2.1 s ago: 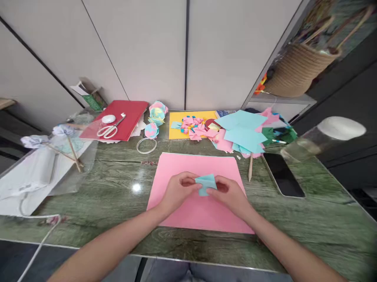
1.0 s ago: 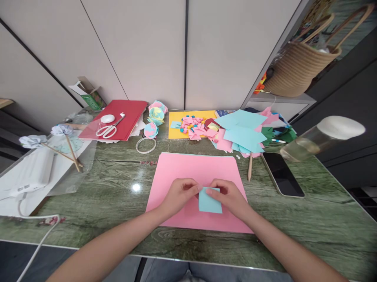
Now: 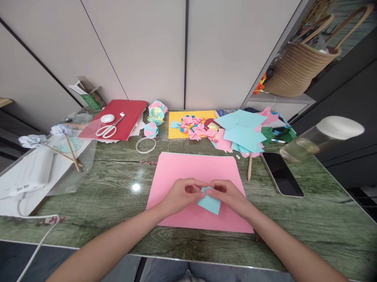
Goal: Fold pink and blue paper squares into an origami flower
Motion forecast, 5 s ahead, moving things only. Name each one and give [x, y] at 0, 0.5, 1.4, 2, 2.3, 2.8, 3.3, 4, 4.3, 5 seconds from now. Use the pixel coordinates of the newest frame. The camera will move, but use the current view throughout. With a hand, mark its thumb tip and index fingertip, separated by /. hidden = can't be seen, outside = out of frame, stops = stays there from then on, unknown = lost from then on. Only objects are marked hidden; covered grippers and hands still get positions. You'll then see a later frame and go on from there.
folded light blue paper square: [210, 201] [210, 198] [208, 190] [205, 184] [204, 182] [203, 181] [204, 189] [201, 202] stops
left hand: [205, 194]/[208, 186] [204, 193]/[208, 184] [201, 189]/[205, 181] [197, 185]/[202, 175] [196, 183]/[200, 174] [200, 188]/[203, 178] [200, 189]/[204, 182] [203, 189]/[205, 186] stops

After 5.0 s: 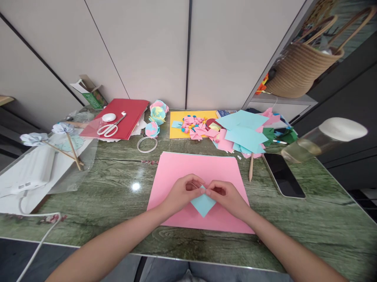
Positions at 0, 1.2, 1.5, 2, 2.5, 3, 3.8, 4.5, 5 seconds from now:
folded light blue paper square: [203, 203] [208, 198] [210, 196] [208, 192] [204, 184] [205, 187] [205, 182] [206, 198] [207, 208]
left hand: [205, 191]/[205, 186] [206, 194]/[207, 186] [206, 192]/[206, 185] [205, 191]/[203, 178] [204, 189]/[200, 184] [203, 191]/[201, 188] [198, 181]/[197, 185] [208, 194]/[205, 184] [206, 193]/[204, 196]
right hand: [206, 191]/[208, 197] [208, 185]/[212, 193] [209, 187]/[212, 194] [210, 186]/[215, 193] [205, 192]/[205, 191] [205, 193]/[208, 195] [213, 181]/[214, 187] [207, 192]/[209, 196] [205, 199]/[210, 204]

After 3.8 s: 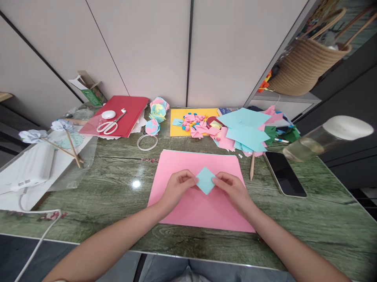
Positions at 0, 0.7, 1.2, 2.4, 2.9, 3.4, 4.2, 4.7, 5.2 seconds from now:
folded light blue paper square: [206, 181] [207, 197] [208, 207] [206, 186] [202, 180] [211, 198] [214, 199] [201, 178] [203, 192]
left hand: [199, 180]/[198, 184] [208, 193]/[206, 182] [207, 192]/[204, 195] [198, 177]/[197, 183] [193, 172]/[192, 177] [204, 186]/[201, 190] [205, 187]/[202, 191] [191, 170]/[191, 175] [196, 181]/[196, 186]
right hand: [214, 180]/[215, 186] [207, 190]/[210, 195] [206, 197]/[211, 202] [213, 190]/[216, 195] [220, 177]/[216, 186] [211, 190]/[209, 185] [208, 194]/[209, 198] [216, 191]/[219, 197] [214, 194]/[210, 174]

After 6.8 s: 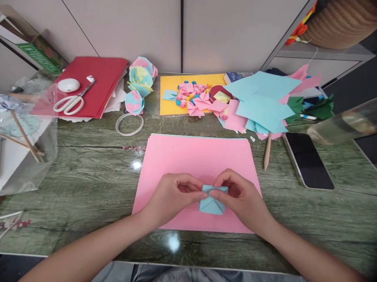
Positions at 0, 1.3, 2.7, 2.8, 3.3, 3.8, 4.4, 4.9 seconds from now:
folded light blue paper square: [213, 201] [212, 195] [214, 196] [213, 194] [216, 191] [215, 186] [215, 180] [213, 179]
left hand: [207, 195]/[205, 192] [205, 191]/[200, 180] [205, 191]/[202, 183] [205, 191]/[201, 183] [206, 189]/[201, 182] [205, 185]/[199, 177] [203, 183]/[196, 175] [200, 180]/[195, 172]
right hand: [212, 192]/[218, 190] [213, 188]/[219, 197] [212, 193]/[220, 201] [211, 192]/[219, 200] [208, 195]/[203, 189] [206, 195]/[207, 195] [207, 195]/[210, 202] [203, 197]/[202, 192]

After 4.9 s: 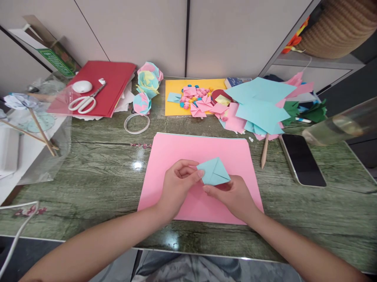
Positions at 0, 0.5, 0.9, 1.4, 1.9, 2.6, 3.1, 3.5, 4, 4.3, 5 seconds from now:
folded light blue paper square: [214, 172] [214, 181] [211, 179] [213, 185] [213, 182] [215, 178] [220, 175] [208, 187] [212, 178] [213, 177] [221, 192]
left hand: [203, 172]/[198, 166] [205, 176]/[204, 168] [210, 180]/[204, 165] [210, 185]/[211, 171] [207, 183]/[208, 173] [205, 178]/[202, 169] [202, 169]/[204, 166] [207, 183]/[206, 190] [203, 176]/[200, 181] [203, 175]/[200, 181] [210, 191]/[211, 195]
right hand: [205, 188]/[204, 184] [218, 172]/[223, 180] [216, 172]/[223, 181] [211, 179]/[216, 187] [212, 180]/[217, 186] [217, 177]/[217, 181] [222, 173]/[223, 178] [214, 184]/[214, 189] [226, 176]/[226, 183] [228, 169]/[223, 180] [212, 193]/[220, 188]

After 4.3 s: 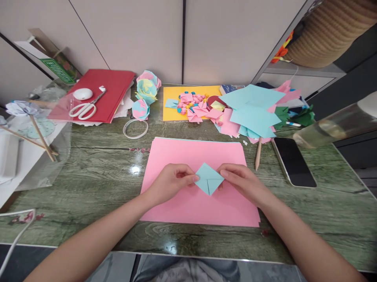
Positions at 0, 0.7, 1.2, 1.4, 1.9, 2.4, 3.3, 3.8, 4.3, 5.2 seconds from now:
folded light blue paper square: [209, 179] [216, 194] [215, 194] [213, 194] [210, 190] [201, 183] [204, 190] [209, 189] [210, 191] [209, 187]
left hand: [198, 177]/[196, 184] [205, 193]/[207, 197] [206, 195]/[204, 200] [207, 195]/[202, 201] [207, 189]/[204, 191] [195, 173]/[192, 180] [201, 182]/[200, 188] [206, 190]/[203, 190] [206, 189]/[206, 185] [204, 185]/[204, 178]
right hand: [221, 171]/[218, 182] [207, 195]/[215, 190] [211, 180]/[220, 190] [211, 178]/[220, 188] [206, 191]/[214, 197] [218, 186]/[209, 169] [208, 193]/[210, 192] [209, 183]/[210, 178] [209, 183]/[210, 178] [208, 184]/[214, 188]

